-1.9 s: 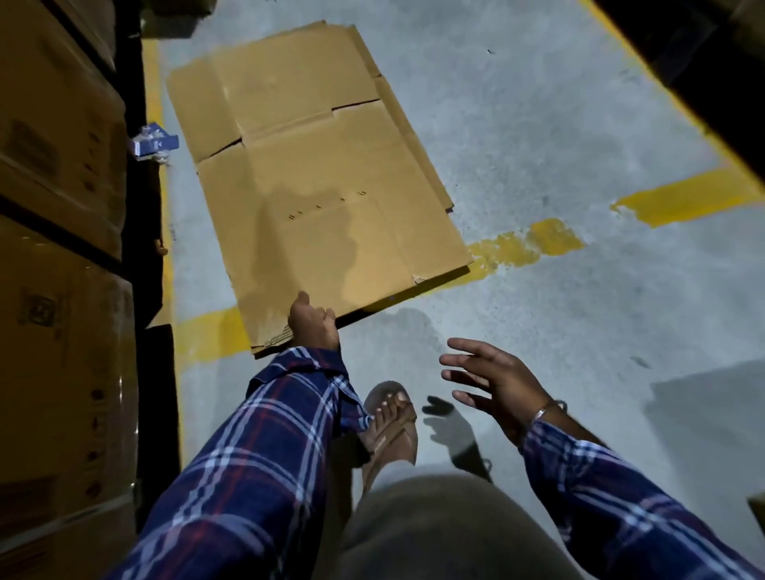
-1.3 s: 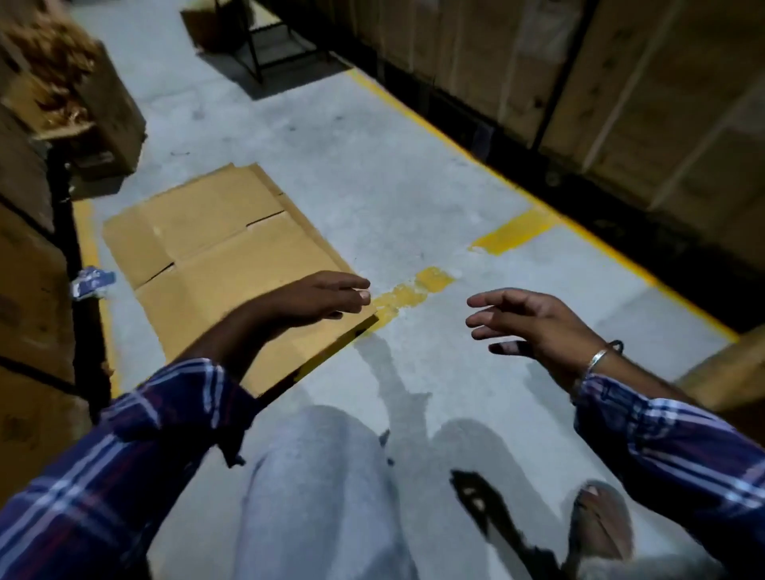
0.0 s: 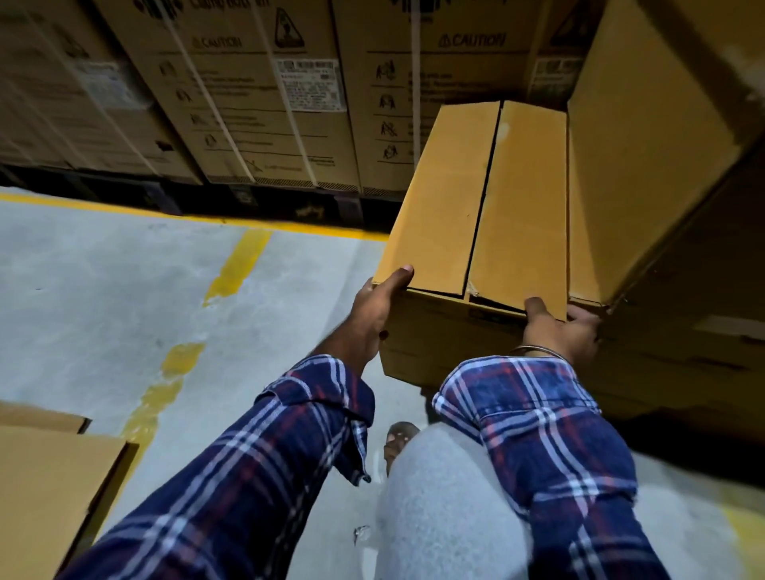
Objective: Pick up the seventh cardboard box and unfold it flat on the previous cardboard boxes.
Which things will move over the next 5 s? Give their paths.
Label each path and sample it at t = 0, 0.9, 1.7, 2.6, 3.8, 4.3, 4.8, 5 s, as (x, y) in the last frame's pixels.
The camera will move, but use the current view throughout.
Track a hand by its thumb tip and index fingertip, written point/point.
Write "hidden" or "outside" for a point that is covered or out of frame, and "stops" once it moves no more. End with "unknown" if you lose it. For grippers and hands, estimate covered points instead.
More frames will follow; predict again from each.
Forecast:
brown Crompton ceiling fan cardboard box: (478, 233) (456, 246) (340, 190) (204, 374) (222, 373) (249, 364) stops
left hand: (411, 267)/(397, 281) (361, 336)/(388, 365) (264, 328)/(316, 317) (155, 493)/(210, 482) (239, 441)/(185, 430) (238, 440)/(187, 437) (251, 456)/(182, 443) (243, 451)/(185, 443)
right hand: (534, 296)/(568, 305) (517, 302)/(550, 302) (411, 264)/(459, 247) (242, 419)/(277, 402) (267, 464)/(293, 403) (347, 395)/(369, 402) (348, 412)/(369, 401) (306, 398)/(329, 405)

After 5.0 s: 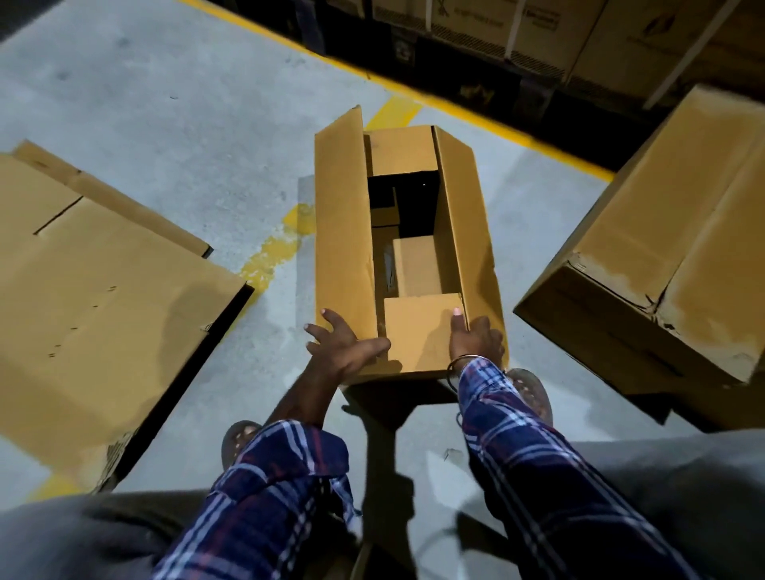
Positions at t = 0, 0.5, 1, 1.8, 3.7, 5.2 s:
brown Crompton ceiling fan cardboard box: (406, 254) (373, 253) (375, 255) (380, 254) (378, 261) (378, 289)
left hand: (387, 343)/(323, 310) (258, 331)/(270, 336) (315, 301)/(289, 319) (316, 287)/(301, 304) (342, 326)/(333, 276) (322, 278)/(313, 261)
right hand: (460, 312)/(474, 327) (463, 321)/(460, 331) (465, 318)/(462, 328) (435, 293)/(464, 277) (382, 382)/(388, 380) (353, 158)/(351, 119)

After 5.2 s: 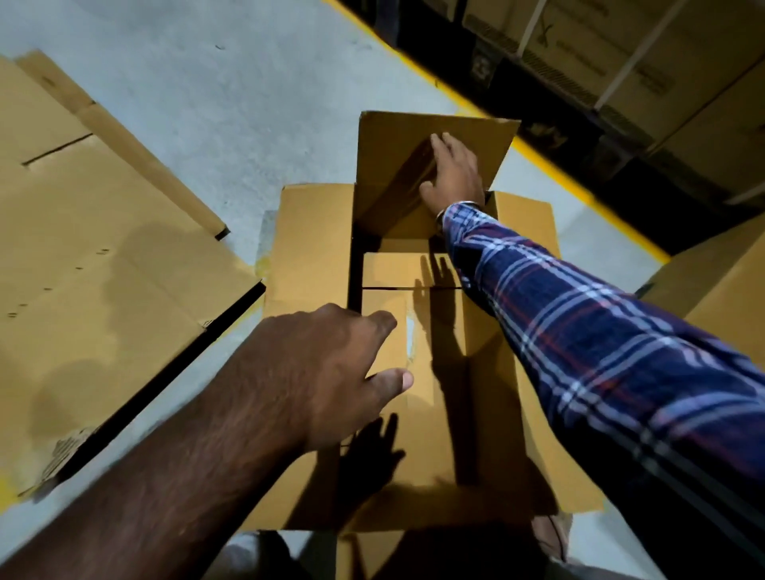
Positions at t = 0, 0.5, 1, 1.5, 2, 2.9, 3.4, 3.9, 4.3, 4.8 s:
brown Crompton ceiling fan cardboard box: (418, 335) (413, 347) (423, 345) (419, 365) (437, 375) (445, 344) (333, 271) (405, 327) (419, 322) (418, 315)
left hand: (417, 367)/(394, 326) (330, 382)/(356, 324) (374, 397)/(365, 328) (349, 381)/(328, 311) (269, 390)/(255, 374) (309, 446)/(347, 442) (202, 303)/(186, 313) (500, 440)/(440, 376) (449, 457)/(418, 403) (340, 371)/(310, 325)
right hand: (430, 184)/(438, 139) (424, 198)/(419, 193) (418, 228)/(423, 195) (325, 496)/(351, 480) (328, 525)/(344, 495) (346, 456)/(334, 436) (415, 392)/(411, 360) (475, 452)/(460, 442) (513, 407)/(509, 400) (409, 422)/(444, 364)

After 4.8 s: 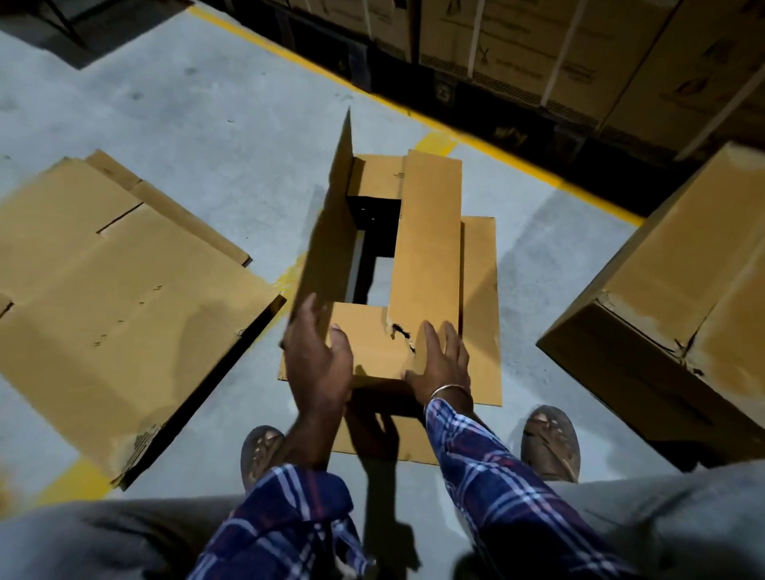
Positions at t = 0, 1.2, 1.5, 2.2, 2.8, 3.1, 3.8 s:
brown Crompton ceiling fan cardboard box: (392, 281) (378, 311) (389, 305) (389, 296) (382, 297) (381, 309) (373, 334)
left hand: (334, 325)/(307, 292) (345, 353)/(327, 380) (345, 366)/(327, 376) (361, 335)/(325, 336) (352, 338)/(331, 350) (347, 319)/(325, 344) (369, 341)/(356, 291)
right hand: (403, 373)/(426, 324) (464, 369)/(464, 333) (524, 358)/(575, 313) (441, 316)/(467, 330) (433, 334)/(458, 304) (421, 308)/(430, 315) (406, 452)/(400, 398)

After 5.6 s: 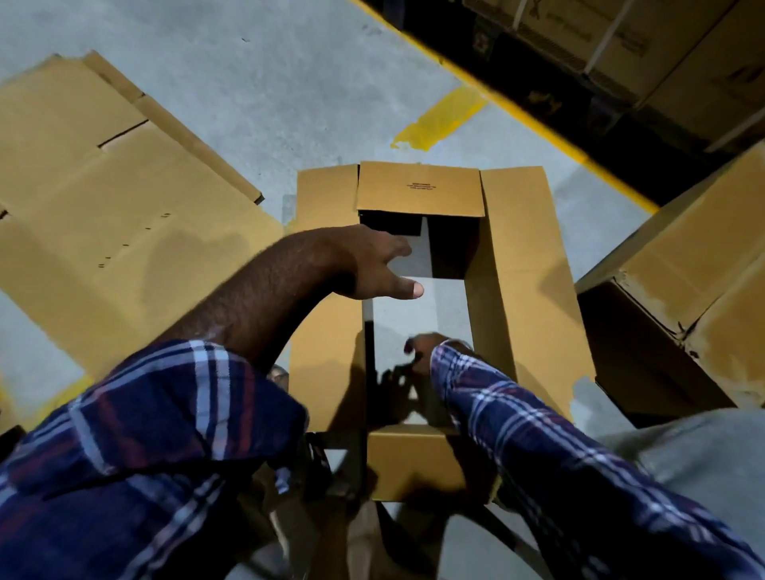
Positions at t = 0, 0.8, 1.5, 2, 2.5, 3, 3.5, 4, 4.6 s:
brown Crompton ceiling fan cardboard box: (430, 317) (416, 258) (410, 271) (417, 267) (418, 309) (436, 273) (546, 244) (585, 118) (533, 133)
left hand: (425, 281)/(411, 240) (415, 250)/(402, 227) unknown
right hand: (404, 370)/(409, 356) (436, 159)/(439, 118) (436, 169)/(431, 167) (396, 228)/(418, 228) (353, 455)/(372, 428) (399, 308)/(410, 303) (473, 212)/(493, 231) (514, 230)/(515, 220) (629, 237)/(590, 224)

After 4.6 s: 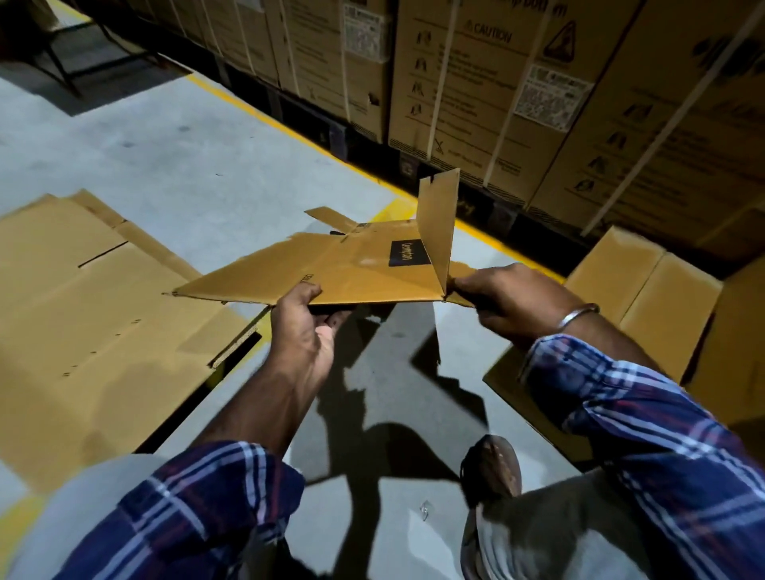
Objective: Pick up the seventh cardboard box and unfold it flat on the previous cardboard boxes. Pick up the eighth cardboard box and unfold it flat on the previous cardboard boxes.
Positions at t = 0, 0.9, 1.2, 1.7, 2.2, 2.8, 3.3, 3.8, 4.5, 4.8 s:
brown Crompton ceiling fan cardboard box: (353, 263) (398, 263) (384, 244) (203, 212) (31, 353) (93, 382) (25, 354) (35, 366) (9, 352) (9, 352)
left hand: (322, 290)/(323, 280) (370, 282)/(368, 271) (283, 260)/(281, 250) (103, 284)/(113, 271) outside/(9, 485) (95, 493)/(89, 494) (39, 481)/(38, 481) (26, 459)/(54, 447) (141, 388)/(152, 382) (213, 317)/(230, 297)
right hand: (480, 306)/(456, 300) (481, 299)/(505, 293) (466, 281)/(486, 272) (321, 264)/(335, 231) (174, 375)/(195, 360) (232, 401)/(244, 392) (174, 366)/(179, 361) (145, 389)/(153, 377) (239, 354)/(238, 359) (362, 324)/(372, 318)

